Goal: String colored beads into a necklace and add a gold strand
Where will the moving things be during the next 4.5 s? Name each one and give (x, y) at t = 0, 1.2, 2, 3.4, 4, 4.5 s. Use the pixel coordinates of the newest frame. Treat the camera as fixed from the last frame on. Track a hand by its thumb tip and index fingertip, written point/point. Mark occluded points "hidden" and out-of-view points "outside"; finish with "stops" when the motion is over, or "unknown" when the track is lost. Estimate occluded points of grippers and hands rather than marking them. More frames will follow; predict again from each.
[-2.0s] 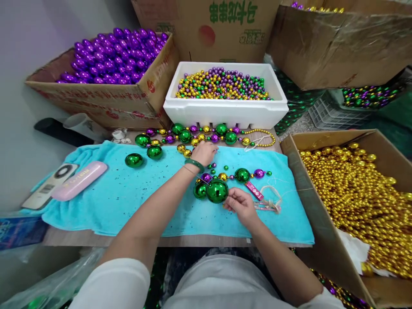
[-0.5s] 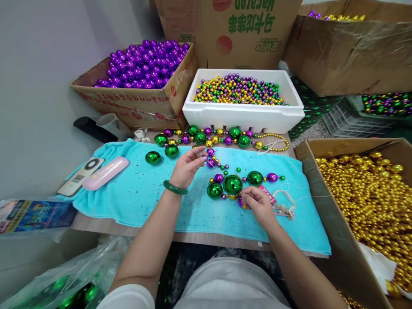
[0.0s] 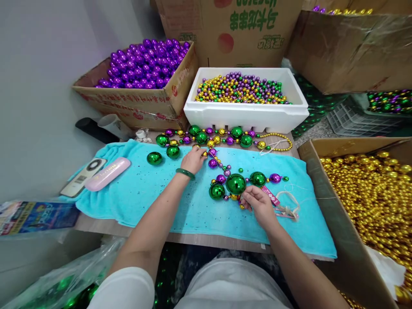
partly strung bead necklace: (225, 189) (225, 189) (225, 189) (225, 191) (210, 185) (197, 188)
long beading needle: (225, 172) (219, 181) hidden (281, 182) (296, 184) hidden
small purple bead: (227, 173) (220, 181) (226, 183) (259, 208) (254, 190) (243, 200)
medium gold bead: hidden (194, 160) (222, 178) (270, 203) (266, 190) (253, 202)
left hand: (205, 157)/(208, 152) (189, 155)/(197, 159) (216, 171)/(220, 167) (255, 230)/(252, 206) (203, 194)/(208, 191) (198, 203)/(203, 198)
right hand: (242, 193)/(244, 197) (240, 199)/(243, 203) (239, 203)/(242, 201) (282, 188)/(283, 189) (282, 186)/(284, 187) (278, 185)/(279, 190)

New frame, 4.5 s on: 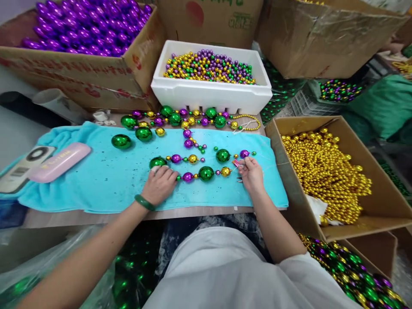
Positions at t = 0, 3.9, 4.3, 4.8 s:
partly strung bead necklace: (174, 167) (134, 154) (123, 154) (125, 154)
long beading needle: hidden hidden (356, 117) (277, 91)
small purple bead: (218, 173) hidden hidden (152, 163)
medium gold bead: (226, 172) (177, 178) (160, 167) (160, 162)
left hand: (176, 180)/(180, 176) (180, 181)/(178, 166) (169, 170)/(169, 158) (248, 179)/(245, 156)

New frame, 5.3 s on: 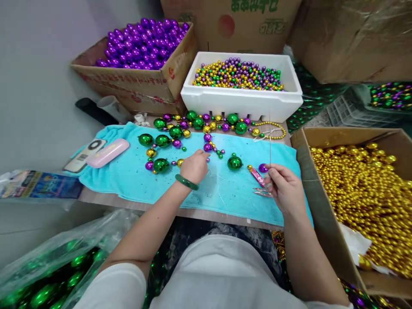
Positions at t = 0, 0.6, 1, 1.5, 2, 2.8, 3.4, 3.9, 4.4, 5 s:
long beading needle: (270, 142) (260, 144) (255, 146) (234, 168) (222, 168) (220, 168) (232, 157) (226, 165) stops
small green bead: hidden hidden hidden (206, 144) (204, 147) (202, 148) (240, 172) (236, 177) stops
left hand: (205, 160)/(211, 156) (223, 156)/(225, 157) (221, 159)/(224, 160) (202, 142)/(207, 140) (203, 148)/(203, 142) (201, 148)/(199, 142) (205, 147)/(205, 142) (213, 148)/(212, 137) (211, 151)/(210, 139) (214, 156)/(218, 148)
right hand: (270, 169)/(266, 166) (259, 174)/(259, 172) (256, 171)/(256, 170) (242, 183)/(241, 184) (236, 184)/(235, 186) (234, 184)/(234, 187) (241, 177)/(241, 178) (239, 180)/(238, 183) stops

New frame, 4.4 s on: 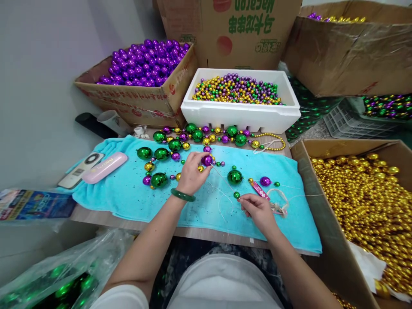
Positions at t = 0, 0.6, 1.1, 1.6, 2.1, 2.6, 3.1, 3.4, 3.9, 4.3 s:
long beading needle: (226, 183) (225, 183) (227, 184) (234, 176) (239, 172) (235, 174) (225, 180) stops
small green bead: (237, 195) (235, 195) (238, 195) (244, 191) (248, 189) (244, 190) (237, 194) stops
medium purple bead: (207, 160) (209, 165) (214, 167) (239, 182) (243, 180) (239, 181) (231, 186) stops
small gold bead: hidden hidden hidden hidden hidden (211, 154) (208, 159) (206, 160) stops
left hand: (210, 166)/(210, 153) (214, 172)/(217, 163) (216, 168)/(205, 154) (218, 166)/(220, 160) (215, 159)/(216, 160) (214, 157)/(216, 154) (206, 160)/(210, 154) (206, 162)/(209, 154) (204, 162)/(206, 155) (203, 162)/(206, 155)
right hand: (240, 199)/(239, 202) (238, 200)/(237, 203) (240, 199)/(239, 200) (245, 194)/(244, 195) (250, 193)/(248, 194) (246, 194)/(245, 195) (240, 199)/(239, 200) stops

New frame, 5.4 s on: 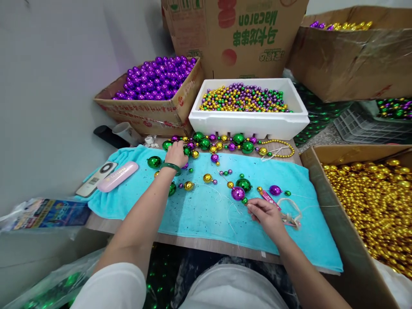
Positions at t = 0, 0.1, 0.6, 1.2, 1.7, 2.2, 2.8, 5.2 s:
partly strung bead necklace: (159, 175) (159, 175) (159, 175) (159, 175) (159, 175) (159, 175) (159, 175) (164, 207)
long beading needle: (232, 186) (230, 185) (231, 187) (229, 193) (231, 193) (235, 194) (235, 190) outside
small gold bead: (230, 185) (229, 184) (229, 185) (227, 191) (229, 190) (233, 191) (236, 192) hidden
large green bead: (185, 151) (187, 152) (205, 158) (211, 169) (211, 171) (223, 181) (230, 183) (214, 203)
left hand: (186, 157)/(185, 144) (189, 158)/(187, 146) (199, 150)/(205, 153) (204, 162)/(210, 163) (214, 174)/(209, 163) (229, 189)/(220, 168) (229, 186)/(228, 171) (223, 211)/(223, 193)
right hand: (247, 204)/(246, 205) (246, 204)/(245, 206) (248, 206)/(247, 208) (247, 213)/(245, 216) (250, 213)/(247, 214) (247, 211)/(248, 205) (246, 212)/(247, 199) outside

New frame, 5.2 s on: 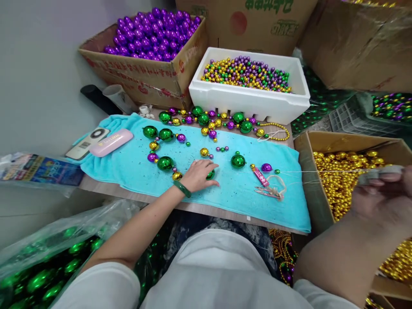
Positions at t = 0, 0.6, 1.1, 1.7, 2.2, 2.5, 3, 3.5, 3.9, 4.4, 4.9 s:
long beading needle: (382, 171) (244, 144) (235, 162) (228, 158) (232, 157) (232, 151) (235, 150) (229, 159) stops
small purple bead: (218, 149) (216, 143) (215, 136) (211, 138) (226, 146) (242, 167) (244, 167) (237, 170) stops
left hand: (217, 181)/(218, 166) (220, 149)/(221, 150) (215, 136)/(216, 130) (211, 137)/(212, 132) (208, 136)/(210, 130) (201, 136)/(204, 133) (210, 133)/(209, 126) (204, 124)/(210, 130) (206, 127)/(212, 128) (205, 128)/(211, 124) (202, 131)/(210, 126)
right hand: (399, 166)/outside (254, 171)/(250, 169) (246, 176)/(242, 176) (245, 176)/(242, 177) (243, 173)/(239, 174) (244, 171)/(242, 171) (246, 171)/(244, 171) (241, 173)/(238, 175) stops

